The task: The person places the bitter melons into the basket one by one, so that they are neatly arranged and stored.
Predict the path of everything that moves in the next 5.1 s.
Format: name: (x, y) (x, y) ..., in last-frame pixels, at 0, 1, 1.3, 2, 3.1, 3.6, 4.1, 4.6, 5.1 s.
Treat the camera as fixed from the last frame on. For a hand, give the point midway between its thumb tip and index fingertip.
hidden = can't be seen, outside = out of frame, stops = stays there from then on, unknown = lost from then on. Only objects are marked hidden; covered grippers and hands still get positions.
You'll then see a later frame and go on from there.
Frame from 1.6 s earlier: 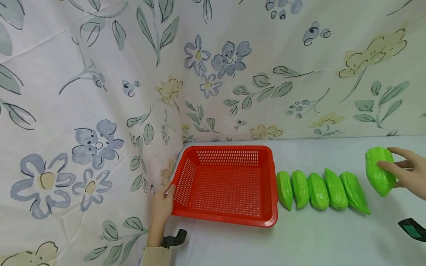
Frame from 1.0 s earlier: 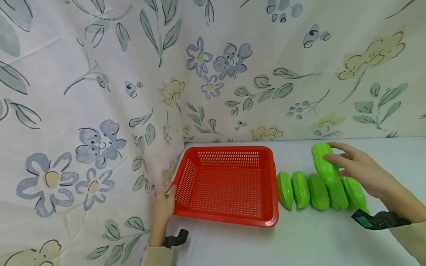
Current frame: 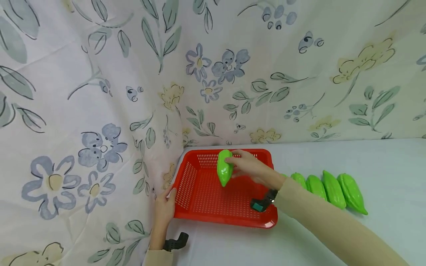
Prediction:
green bitter melon: (224, 167) (194, 183) (196, 185) stops
right hand: (227, 157) (193, 179) (196, 182) (199, 182) (216, 155) (241, 154) (271, 151) (306, 149) (342, 146)

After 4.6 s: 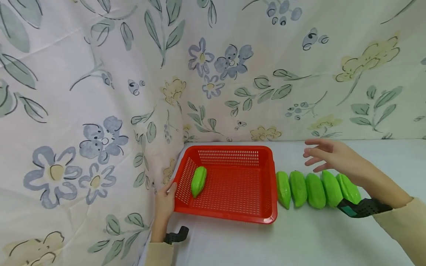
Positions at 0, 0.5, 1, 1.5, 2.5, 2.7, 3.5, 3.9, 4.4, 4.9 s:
green bitter melon: (349, 189) (349, 189) (349, 189) (349, 189) (349, 189) (349, 189) (352, 192) (351, 192) (353, 189) (359, 181)
right hand: (307, 147) (343, 145) (367, 147) (366, 158) (357, 177) (356, 178) (351, 180) (351, 180) (355, 179) (364, 170)

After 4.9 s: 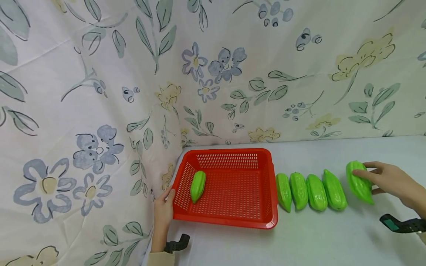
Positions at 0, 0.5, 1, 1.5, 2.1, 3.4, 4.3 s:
green bitter melon: (359, 182) (363, 169) (356, 168) (326, 167) (285, 170) (218, 172) (208, 172)
right hand: (365, 169) (371, 154) (363, 153) (327, 154) (284, 157) (215, 162) (207, 162)

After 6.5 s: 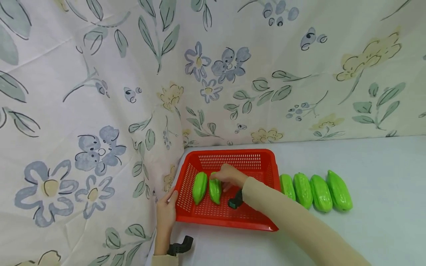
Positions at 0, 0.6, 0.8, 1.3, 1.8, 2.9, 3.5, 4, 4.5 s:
right hand: (214, 179) (211, 180) (211, 180) (213, 170) (212, 157) (270, 153) (318, 148) (347, 151) (348, 172)

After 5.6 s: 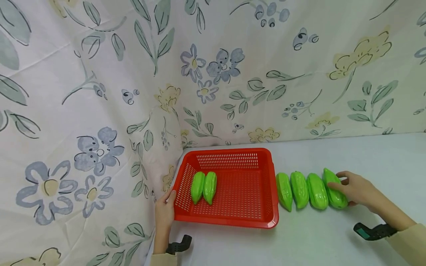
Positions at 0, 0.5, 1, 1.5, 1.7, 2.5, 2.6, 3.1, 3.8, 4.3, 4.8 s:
green bitter melon: (335, 189) (335, 189) (335, 189) (345, 169) (346, 165) (340, 161) (336, 161) (307, 160) (270, 161) (249, 165) (233, 165)
right hand: (336, 180) (335, 180) (336, 179) (347, 161) (349, 156) (342, 151) (338, 151) (305, 151) (268, 152) (246, 156) (231, 157)

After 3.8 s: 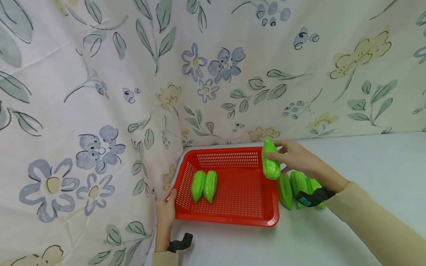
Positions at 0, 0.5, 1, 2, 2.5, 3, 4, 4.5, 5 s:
green bitter melon: (271, 160) (250, 163) (234, 163) (220, 175) (220, 183) stops
right hand: (268, 150) (247, 155) (232, 156) (217, 171) (219, 181) (219, 181) (219, 174) (213, 162) (221, 161)

